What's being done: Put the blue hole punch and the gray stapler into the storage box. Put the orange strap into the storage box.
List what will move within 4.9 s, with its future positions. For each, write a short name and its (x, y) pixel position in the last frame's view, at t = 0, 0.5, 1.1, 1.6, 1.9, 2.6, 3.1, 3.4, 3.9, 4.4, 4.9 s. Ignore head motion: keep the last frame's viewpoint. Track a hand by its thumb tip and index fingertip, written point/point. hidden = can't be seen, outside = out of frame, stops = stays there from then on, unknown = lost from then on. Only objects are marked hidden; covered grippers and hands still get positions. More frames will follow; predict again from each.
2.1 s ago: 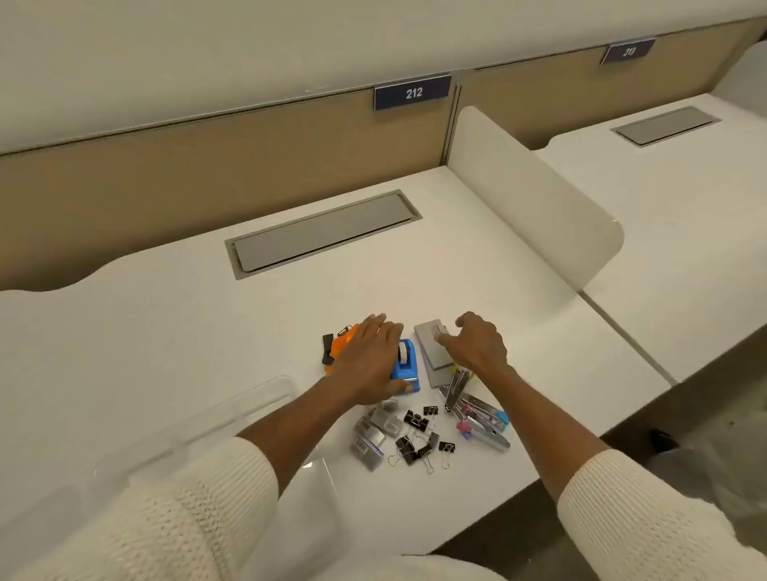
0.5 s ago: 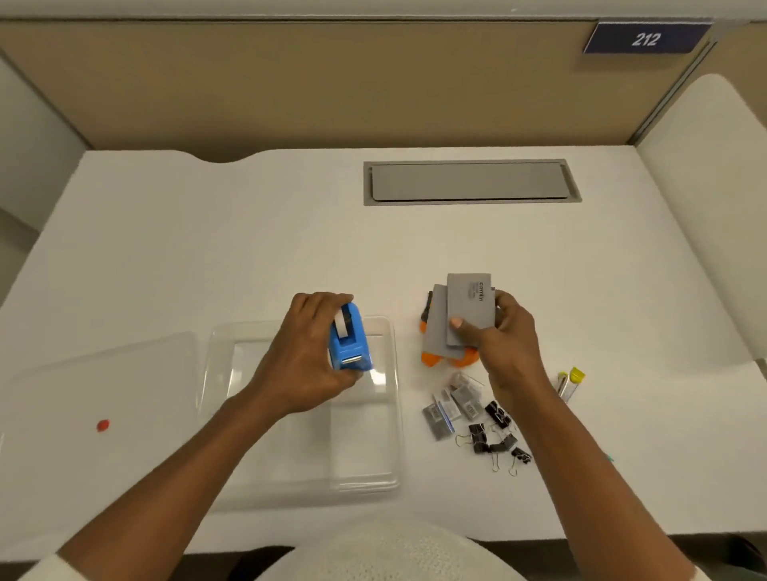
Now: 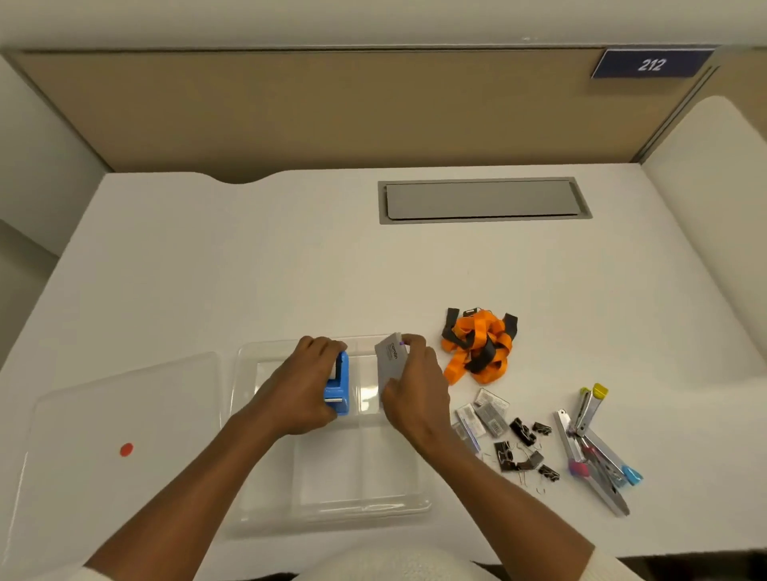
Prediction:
flat gray boxes: (391, 361) (373, 379) (379, 379) (373, 382) (380, 388) stops
orange and black strap: (479, 344) (479, 344) (479, 344) (479, 344) (479, 344) (483, 347) (472, 327) (398, 309) (264, 377) (260, 385) (263, 383)
left hand: (340, 412)/(344, 345) (346, 420)/(341, 368) (348, 421)/(344, 371) (349, 423)/(342, 374) (353, 412)/(343, 361) (449, 367)/(467, 313) (459, 331)/(455, 318) (387, 313)/(381, 293) (255, 384)/(250, 369) (245, 400)/(251, 389) (241, 390)/(243, 389)
right hand: (387, 387)/(402, 342) (376, 417)/(385, 379) (391, 417)/(400, 391) (387, 393)/(398, 359) (405, 366)/(408, 350) (476, 374)/(506, 321) (467, 337)/(480, 329) (394, 317)/(410, 308) (260, 386)/(285, 377) (285, 401)/(274, 393) (277, 391)/(273, 386)

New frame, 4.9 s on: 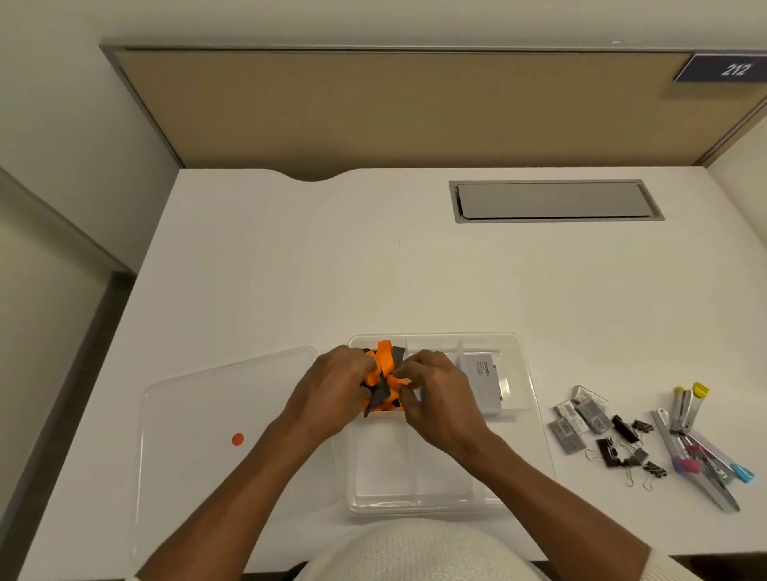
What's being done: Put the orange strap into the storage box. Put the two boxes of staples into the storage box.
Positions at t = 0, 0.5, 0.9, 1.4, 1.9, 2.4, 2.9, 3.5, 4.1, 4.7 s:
small box of staples: (568, 429) (568, 429) (568, 429) (568, 429) (568, 429) (568, 429) (573, 439) (543, 424) (506, 405) (398, 480)
small box of staples: (592, 412) (592, 412) (592, 412) (592, 412) (592, 412) (592, 412) (596, 392) (630, 379) (582, 386) (461, 424)
left hand: (364, 383)/(365, 382) (372, 385)/(378, 377) (379, 392)/(382, 372) (388, 393)/(391, 360) (410, 420)/(421, 399) (572, 438)/(585, 411) (554, 428)/(577, 410) (581, 426)/(581, 417) (516, 418)/(498, 393) (393, 479)/(395, 458)
right hand: (399, 385)/(393, 379) (371, 428)/(378, 398) (373, 429)/(381, 408) (395, 429)/(392, 412) (511, 427)/(505, 421) (610, 424)/(622, 400) (585, 399)/(591, 386) (619, 388)/(633, 376) (570, 395)/(585, 380) (453, 439)/(466, 415)

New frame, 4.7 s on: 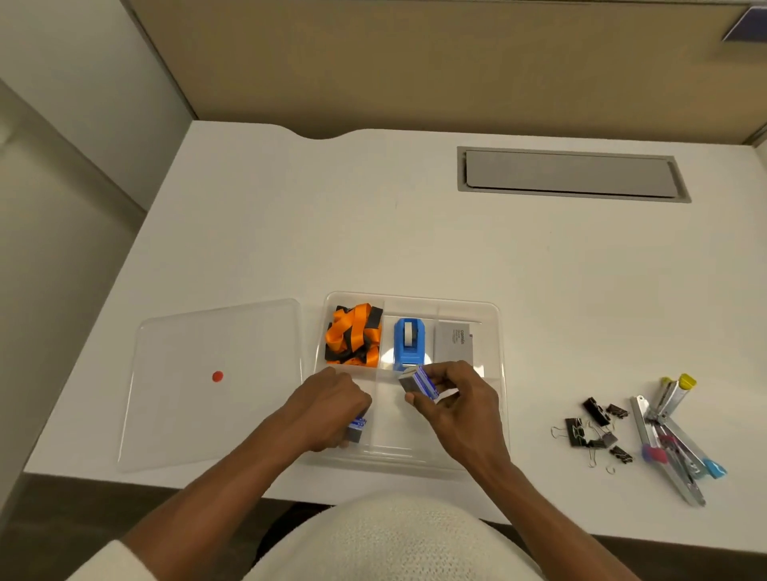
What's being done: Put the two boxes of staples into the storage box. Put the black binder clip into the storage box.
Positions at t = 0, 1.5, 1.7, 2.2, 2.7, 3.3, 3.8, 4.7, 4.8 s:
small box of staples: (355, 429) (337, 433) stops
small box of staples: (418, 383) (343, 397) (337, 415) hidden hidden hidden (329, 411) stops
bunch of black binder clips: (597, 431) (597, 431) (597, 431) (597, 431) (597, 431) (602, 436) (601, 427) (561, 403) (520, 395)
left hand: (351, 428)/(357, 410) (312, 404)/(304, 404) (309, 407)/(305, 407) (308, 407)/(299, 416) (474, 406)/(462, 383) (574, 461)/(614, 396) (577, 417)/(586, 413) (569, 420)/(578, 400) (530, 410)/(536, 388)
right hand: (408, 396)/(426, 375) (340, 401)/(340, 383) (329, 411)/(333, 394) (342, 418)/(343, 400) (523, 401)/(539, 373) (584, 460)/(636, 403) (587, 437)/(606, 422) (621, 427)/(623, 413) (617, 417)/(620, 404)

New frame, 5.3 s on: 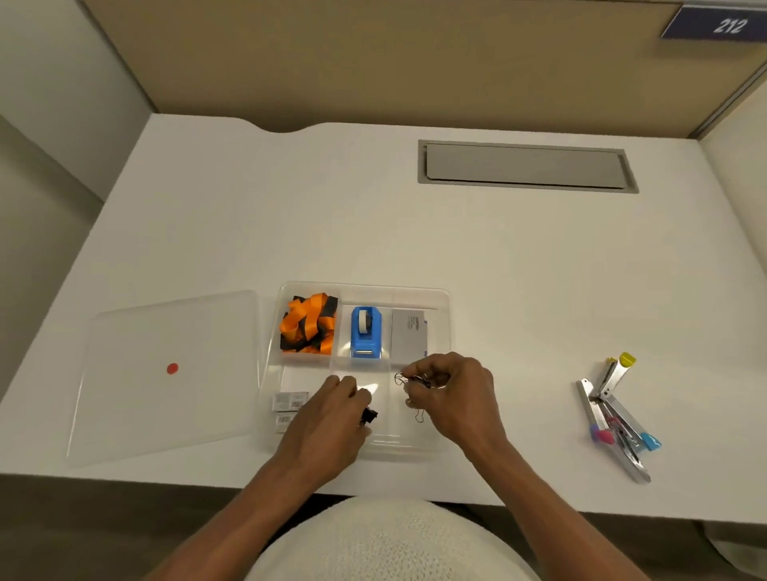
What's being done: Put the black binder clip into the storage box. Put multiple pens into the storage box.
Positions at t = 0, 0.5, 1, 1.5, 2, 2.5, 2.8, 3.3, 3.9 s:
bunch of black binder clips: (391, 398) (353, 396) (343, 401) hidden hidden hidden hidden (356, 410) (356, 410)
pink and blue metal staplers: (618, 432) (618, 432) (618, 432) (618, 432) (618, 432) (637, 444) (647, 445) (607, 411) (421, 386)
yellow-tipped metal stapler: (616, 374) (616, 374) (616, 374) (616, 374) (616, 374) (609, 352) (599, 350) (551, 373) (368, 389)
purple-tipped metal stapler: hidden hidden hidden hidden hidden (610, 418) (604, 409) (585, 368) (351, 339)
left hand: (376, 420)/(375, 391) (348, 456)/(340, 423) (343, 449)/(330, 443) (439, 425)/(425, 394) (579, 408)/(613, 370) (586, 382)/(589, 381) (568, 377)/(573, 380) (572, 382)/(559, 376) (354, 351)/(360, 348)
right hand: (410, 387)/(405, 375) (350, 389)/(348, 375) (367, 423)/(359, 403) (497, 392)/(491, 380) (596, 456)/(632, 406) (628, 462)/(650, 451) (634, 455)/(656, 449) (588, 410)/(601, 405) (415, 392)/(428, 389)

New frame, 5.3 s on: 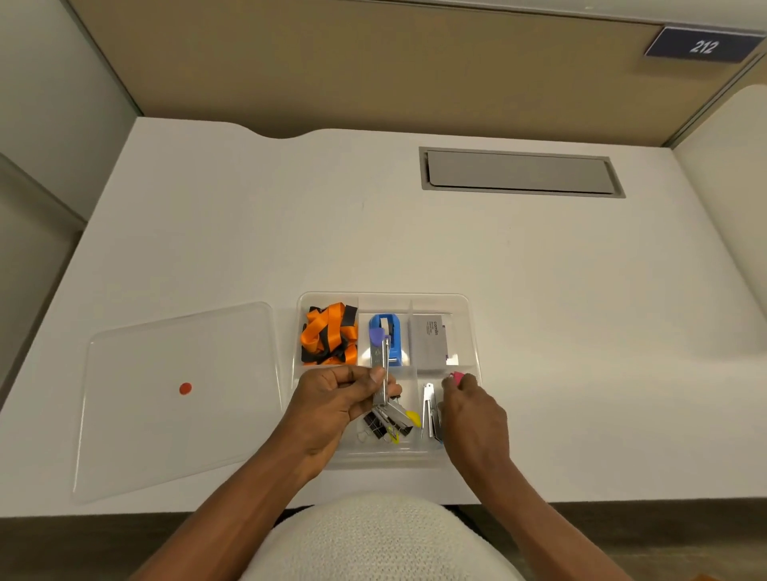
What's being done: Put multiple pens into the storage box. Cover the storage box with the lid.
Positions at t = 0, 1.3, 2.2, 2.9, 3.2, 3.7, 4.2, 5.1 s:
yellow-tipped metal stapler: (398, 419) (412, 431) (426, 404) (430, 419) stops
purple-tipped metal stapler: (381, 363) (401, 362) (402, 371) (456, 392) (455, 387) (445, 391) (449, 402) (449, 402)
left hand: (379, 373)/(388, 375) (400, 371)/(412, 373) (404, 380)/(408, 383) (452, 423)/(436, 415) (342, 385)/(331, 389) (302, 399)/(287, 392) (294, 386)/(279, 398) (137, 406)/(66, 416)
right hand: (453, 444)/(452, 411) (419, 416)/(412, 407) (436, 432)/(436, 435) (455, 388)/(463, 375) (464, 395)/(469, 383) (460, 442)/(467, 398) (456, 409)/(467, 401) (229, 414)/(251, 352)

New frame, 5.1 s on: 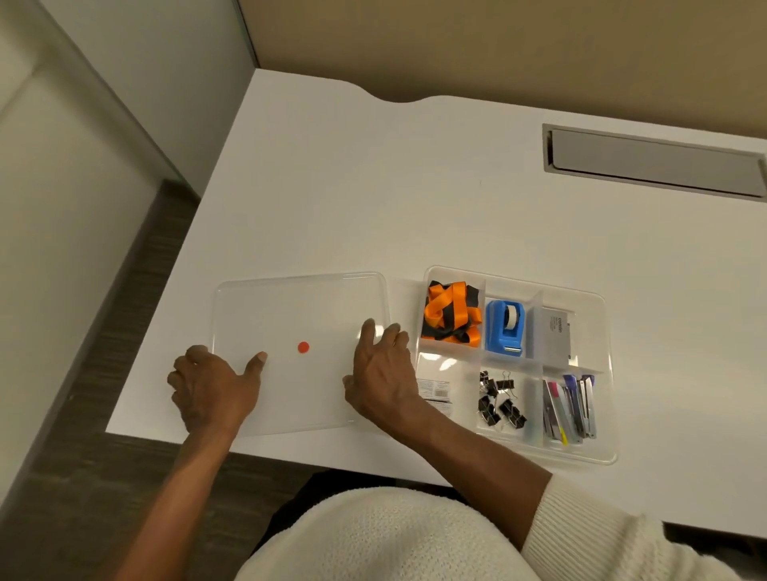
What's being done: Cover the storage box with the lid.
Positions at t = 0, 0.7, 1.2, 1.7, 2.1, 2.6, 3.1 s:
clear lid with red dot: (303, 347) (286, 326) (487, 347) (517, 357) stops
left hand: (264, 359)/(203, 358) (244, 307)/(186, 319) (434, 338)/(386, 319) (468, 352)/(423, 332) (469, 356)/(418, 309) (471, 358)/(418, 312) (488, 369)/(421, 311)
right hand: (351, 380)/(373, 322) (336, 333)/(384, 286) (536, 367)/(572, 337) (565, 383)/(604, 349) (562, 383)/(608, 345) (555, 386)/(604, 343) (557, 384)/(596, 344)

